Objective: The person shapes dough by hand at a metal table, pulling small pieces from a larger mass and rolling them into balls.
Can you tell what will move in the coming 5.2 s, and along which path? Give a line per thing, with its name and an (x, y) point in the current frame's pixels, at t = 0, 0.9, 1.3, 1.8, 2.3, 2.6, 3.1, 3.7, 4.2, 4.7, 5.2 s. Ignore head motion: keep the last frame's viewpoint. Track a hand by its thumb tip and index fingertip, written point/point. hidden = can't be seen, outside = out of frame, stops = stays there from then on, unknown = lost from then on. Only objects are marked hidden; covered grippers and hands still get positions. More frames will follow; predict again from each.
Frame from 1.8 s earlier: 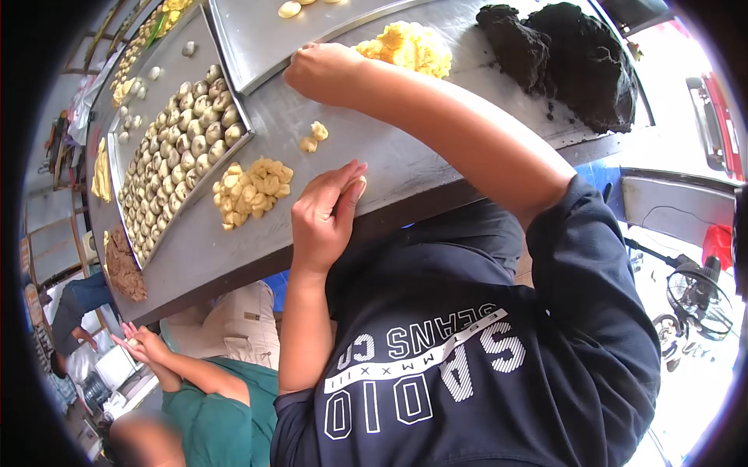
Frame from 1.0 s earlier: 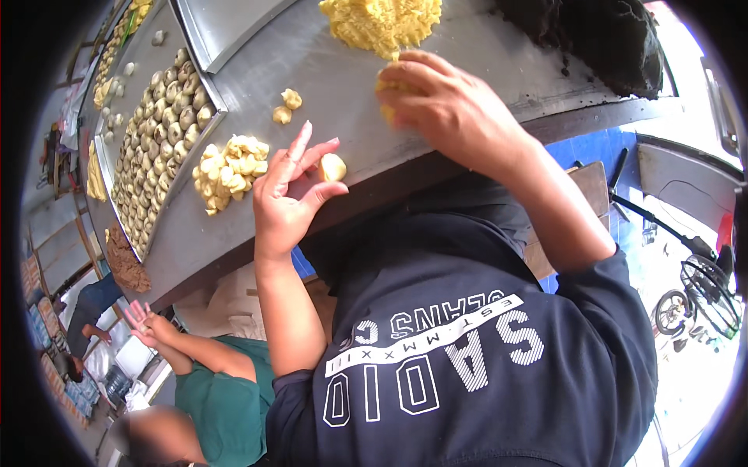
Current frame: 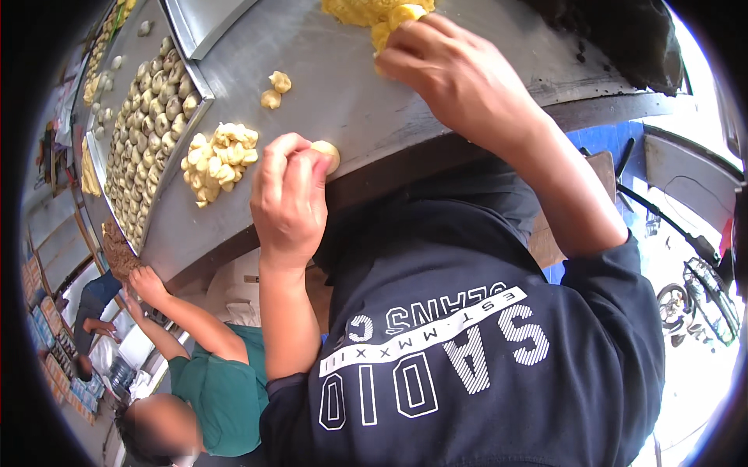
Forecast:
small pale dough piece: (271, 99) (269, 103) (309, 130) (310, 133) (312, 135) (316, 137) (322, 96) (336, 159) (358, 171) (336, 153) (314, 146)
left hand: (325, 159)/(313, 158) (276, 102)/(254, 95) (336, 149)/(311, 114) (365, 42)/(343, 46) (278, 89)/(276, 74) (305, 137)/(297, 133) (274, 133)/(281, 96) (360, 148)/(351, 137) (405, 183)/(374, 147) (376, 146)/(345, 131) (285, 130)/(318, 126)
right hand: (413, 81)/(392, 72) (428, 96)/(426, 63) (411, 99)/(417, 80) (421, 85)/(428, 66) (431, 97)/(430, 79) (418, 119)/(387, 97) (350, 128)/(339, 109) (373, 177)/(361, 162) (372, 164)/(351, 130) (435, 72)/(421, 63) (430, 105)/(413, 95)

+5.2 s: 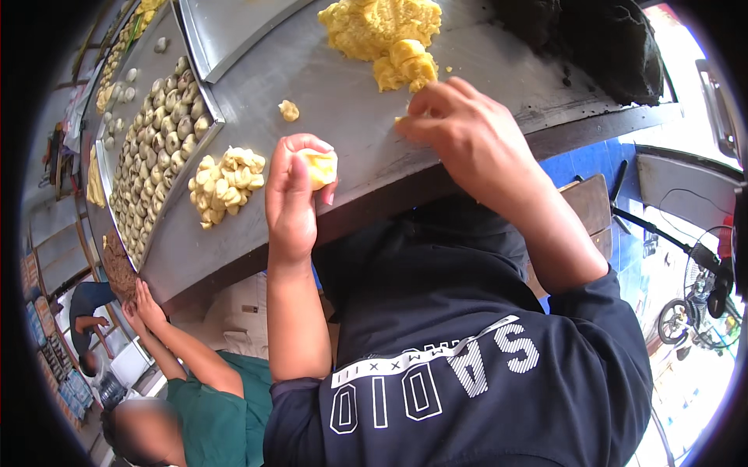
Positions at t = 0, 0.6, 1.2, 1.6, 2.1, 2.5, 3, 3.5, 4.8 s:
small pale dough piece: (319, 168) (339, 186) (352, 208) (320, 198) (327, 190) (332, 184) (338, 177) (332, 181) (253, 62)
small lump of yellow filling: (404, 65) (404, 65) (404, 65) (387, 70) (364, 51) (369, 101) (424, 71) (385, 111) (408, 69)
left hand: (293, 154)/(323, 153) (398, 204)/(341, 176) (396, 210)/(357, 191) (376, 195)/(349, 197) (285, 173)/(311, 187) (333, 175)/(337, 143) (349, 192)/(328, 132) (340, 181)/(324, 140) (245, 133)/(222, 101)
right hand: (427, 135)/(411, 125) (409, 107)/(400, 102) (355, 180)/(322, 123) (405, 73)/(390, 58) (385, 75)/(388, 68) (401, 129)/(389, 123) (445, 74)/(428, 63) (395, 135)/(376, 115) (420, 138)/(413, 131)

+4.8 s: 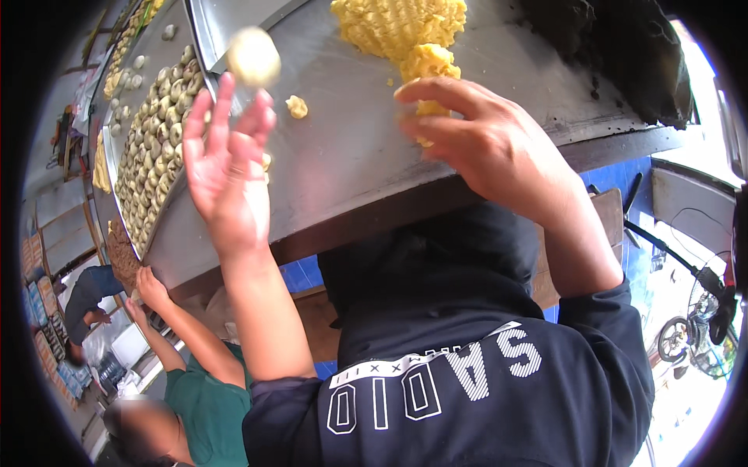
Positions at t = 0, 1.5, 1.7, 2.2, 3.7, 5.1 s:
small pale dough piece: (297, 107) (337, 175) (330, 170) (329, 172) (354, 188) (330, 207)
small lump of yellow filling: (429, 67) (429, 67) (429, 67) (429, 67) (429, 67) (348, 9)
left hand: (246, 132)/(224, 96) (375, 78)/(360, 95) (341, 61)/(346, 73) (310, 172)/(303, 167) (405, 203)/(367, 165) (387, 237)/(348, 214)
right hand: (435, 145)/(428, 136) (450, 125)/(457, 111) (426, 122)/(419, 106) (443, 151)/(426, 129) (367, 184)/(335, 138) (371, 95)/(371, 88)

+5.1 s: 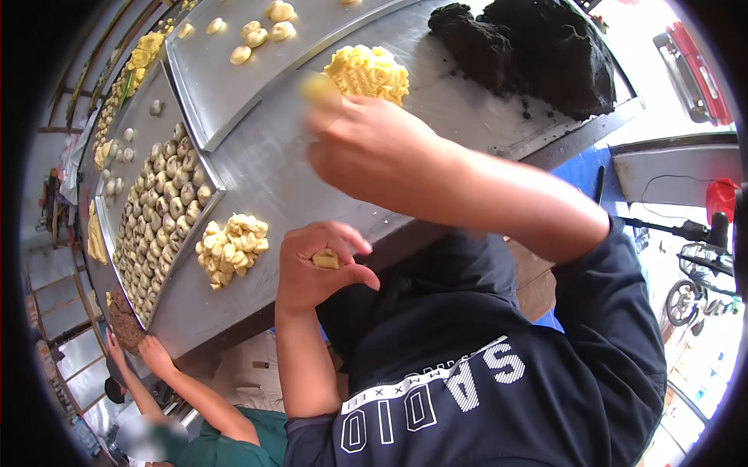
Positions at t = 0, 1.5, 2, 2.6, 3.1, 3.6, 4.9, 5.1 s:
small pale dough piece: (326, 259) (333, 248) (329, 247) (328, 258) (323, 230) hidden hidden hidden
small lump of yellow filling: (320, 92) (380, 178) (362, 171) (379, 135) stops
left hand: (377, 279)/(341, 264) (337, 239)/(325, 210) (330, 243)/(320, 243) (334, 261)/(324, 241) (346, 234)/(314, 194) (273, 246)/(246, 204) (249, 264)/(210, 250) (269, 258)/(233, 236)
right hand: (345, 161)/(345, 156) (380, 202)/(368, 191) (381, 195)/(373, 188) (403, 176)/(387, 166) (398, 201)/(376, 192) (404, 184)/(397, 168) stops

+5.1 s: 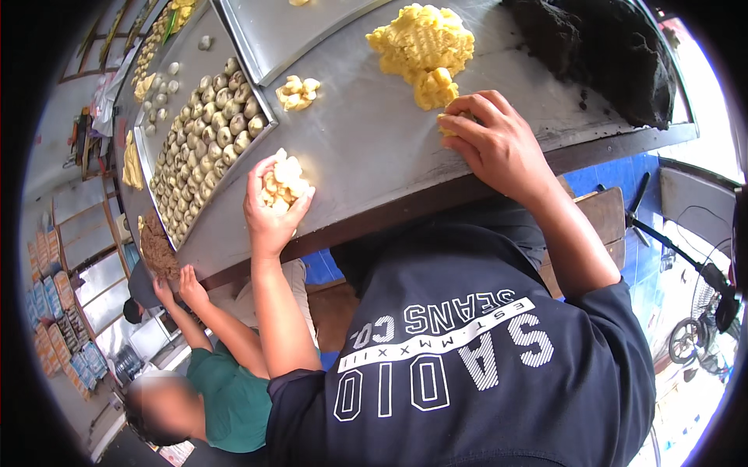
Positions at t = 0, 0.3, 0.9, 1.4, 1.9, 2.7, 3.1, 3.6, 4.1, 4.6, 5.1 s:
pile of pale dough pieces: (284, 182) (303, 107) (310, 106) stops
small pale dough piece: hidden hidden (310, 167) (324, 171) (344, 169) (351, 177) (341, 175) (346, 177) (361, 178) (376, 189) (381, 199)
left hand: (313, 191)/(280, 167) (315, 109)/(279, 92) (316, 178)/(300, 161) (319, 175)/(312, 160) (357, 172)/(347, 155) (367, 98)/(360, 105) (321, 165)/(313, 159) (329, 174)/(325, 166) (384, 176)/(373, 161) (419, 221)/(381, 187) (423, 211)/(400, 174)
right hand: (450, 142)/(446, 123) (452, 142)/(446, 122) (490, 118)/(478, 108) (452, 135)/(441, 118) (457, 142)/(461, 131) (453, 136)/(457, 127) (453, 140)/(451, 125) (429, 167)/(417, 151) (387, 183)/(379, 167) (388, 190)/(383, 172) (385, 193)/(371, 173)

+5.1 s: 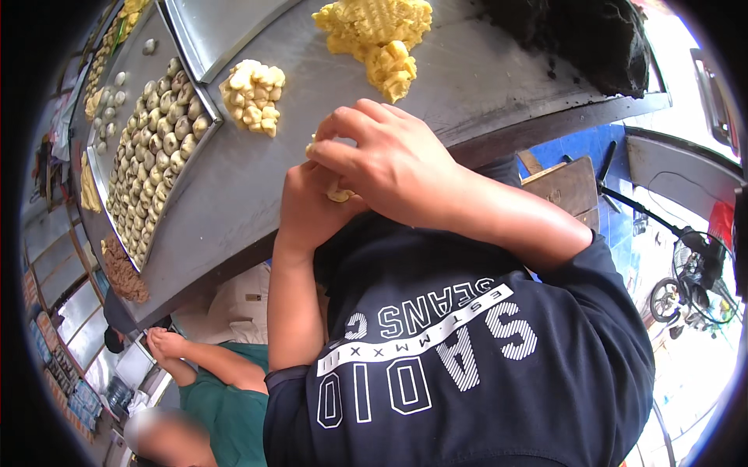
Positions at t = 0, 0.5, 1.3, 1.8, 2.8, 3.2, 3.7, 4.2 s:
small pale dough piece: (339, 190) (315, 169) (347, 192) (299, 182) (326, 164) (321, 173) stops
small lump of yellow filling: (390, 69) (390, 69) (390, 69) (394, 80) (381, 98) (402, 98) (394, 86) (386, 68)
left hand: (386, 198)/(357, 161) (296, 144)/(325, 164) (392, 198)/(356, 177) (344, 181)/(320, 188) (325, 170)/(316, 124) (328, 170)/(314, 137) (321, 168)/(307, 165) (322, 165)/(310, 169)
right hand: (342, 183)/(324, 163) (393, 125)/(389, 121) (346, 180)/(338, 153) (403, 84)/(390, 75) (396, 120)/(380, 109) (402, 114)/(389, 83) (409, 112)/(380, 100) (405, 109)/(387, 98)

